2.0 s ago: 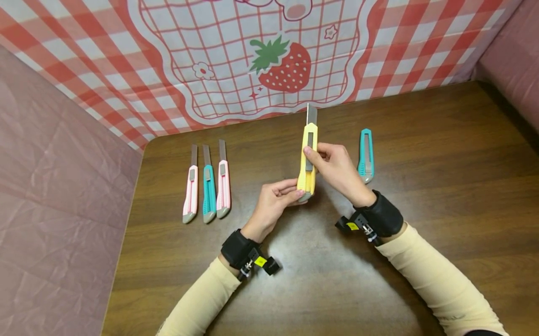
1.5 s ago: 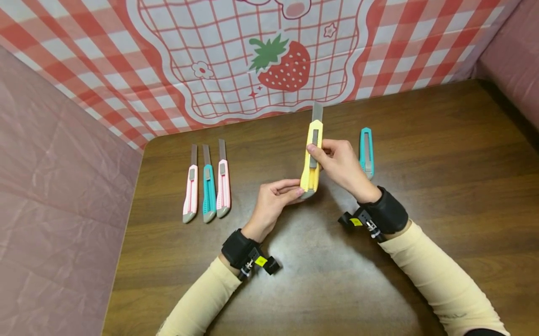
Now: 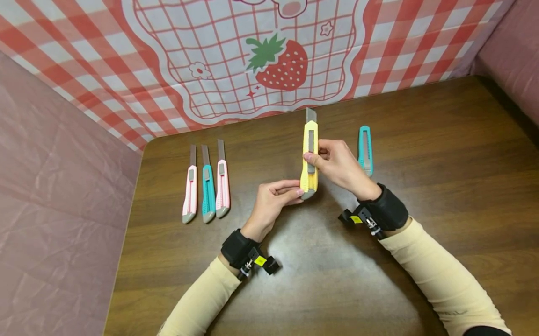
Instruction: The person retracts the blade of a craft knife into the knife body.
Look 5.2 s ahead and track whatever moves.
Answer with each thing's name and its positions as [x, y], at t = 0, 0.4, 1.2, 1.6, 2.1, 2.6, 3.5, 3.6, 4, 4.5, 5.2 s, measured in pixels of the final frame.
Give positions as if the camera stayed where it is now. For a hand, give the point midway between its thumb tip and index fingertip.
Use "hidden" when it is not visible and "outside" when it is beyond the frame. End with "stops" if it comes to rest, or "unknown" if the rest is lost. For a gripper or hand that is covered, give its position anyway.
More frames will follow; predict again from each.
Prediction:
yellow craft knife: [310, 159] [308, 156] [307, 154] [306, 155] [305, 155] stops
left hand: [306, 187] [305, 185] [304, 183] [304, 184] [303, 183] [302, 183] [298, 179] stops
right hand: [309, 154] [308, 151] [307, 155] [306, 157] [305, 157] [303, 159] [300, 158] [300, 158] [300, 158] [301, 160] [300, 164]

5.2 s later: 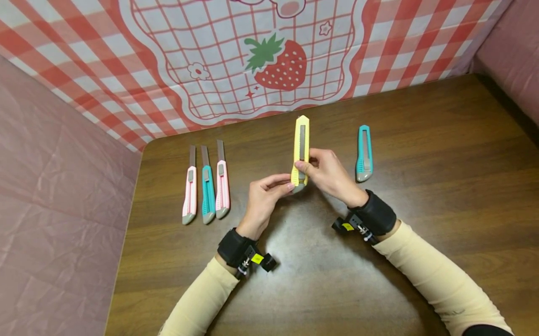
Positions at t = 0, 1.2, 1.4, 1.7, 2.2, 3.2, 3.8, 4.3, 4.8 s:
yellow craft knife: [301, 154] [300, 153] [299, 153] [300, 154] [319, 148] [347, 152] stops
left hand: [298, 180] [297, 179] [297, 179] [298, 180] [297, 180] [297, 181] [298, 182] [285, 173] [228, 171]
right hand: [300, 164] [299, 163] [302, 160] [305, 160] [325, 151] [355, 151] [355, 150] [355, 149] [354, 144]

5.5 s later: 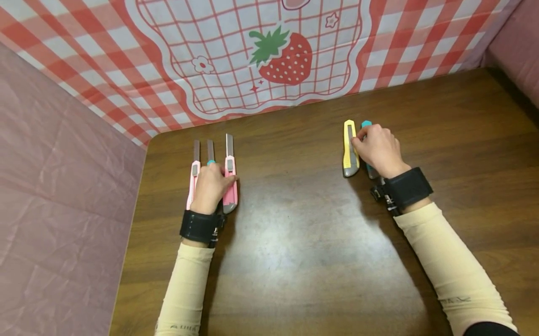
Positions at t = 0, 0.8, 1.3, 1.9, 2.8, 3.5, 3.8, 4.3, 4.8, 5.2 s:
pink craft knife: [230, 184] [253, 178] [283, 177] [298, 183] [312, 172] stops
left hand: [237, 180] [258, 169] [287, 173] [300, 179] [313, 198] stops
right hand: [358, 139] [351, 139] [306, 160] [302, 164] [317, 149] [318, 145] [319, 147] [319, 150] stops

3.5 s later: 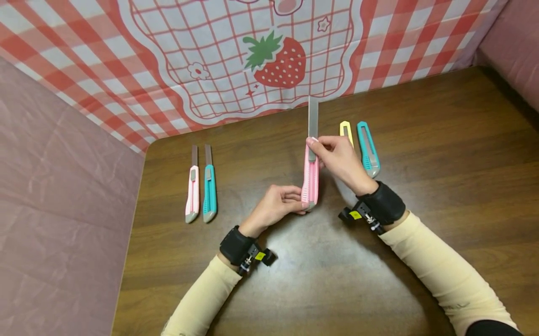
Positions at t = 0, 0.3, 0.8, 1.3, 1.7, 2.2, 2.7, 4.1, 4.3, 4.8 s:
right hand: [313, 147] [314, 149] [315, 152] [314, 154] [311, 154] [310, 155] [308, 156] [307, 155] [307, 154] [307, 160]

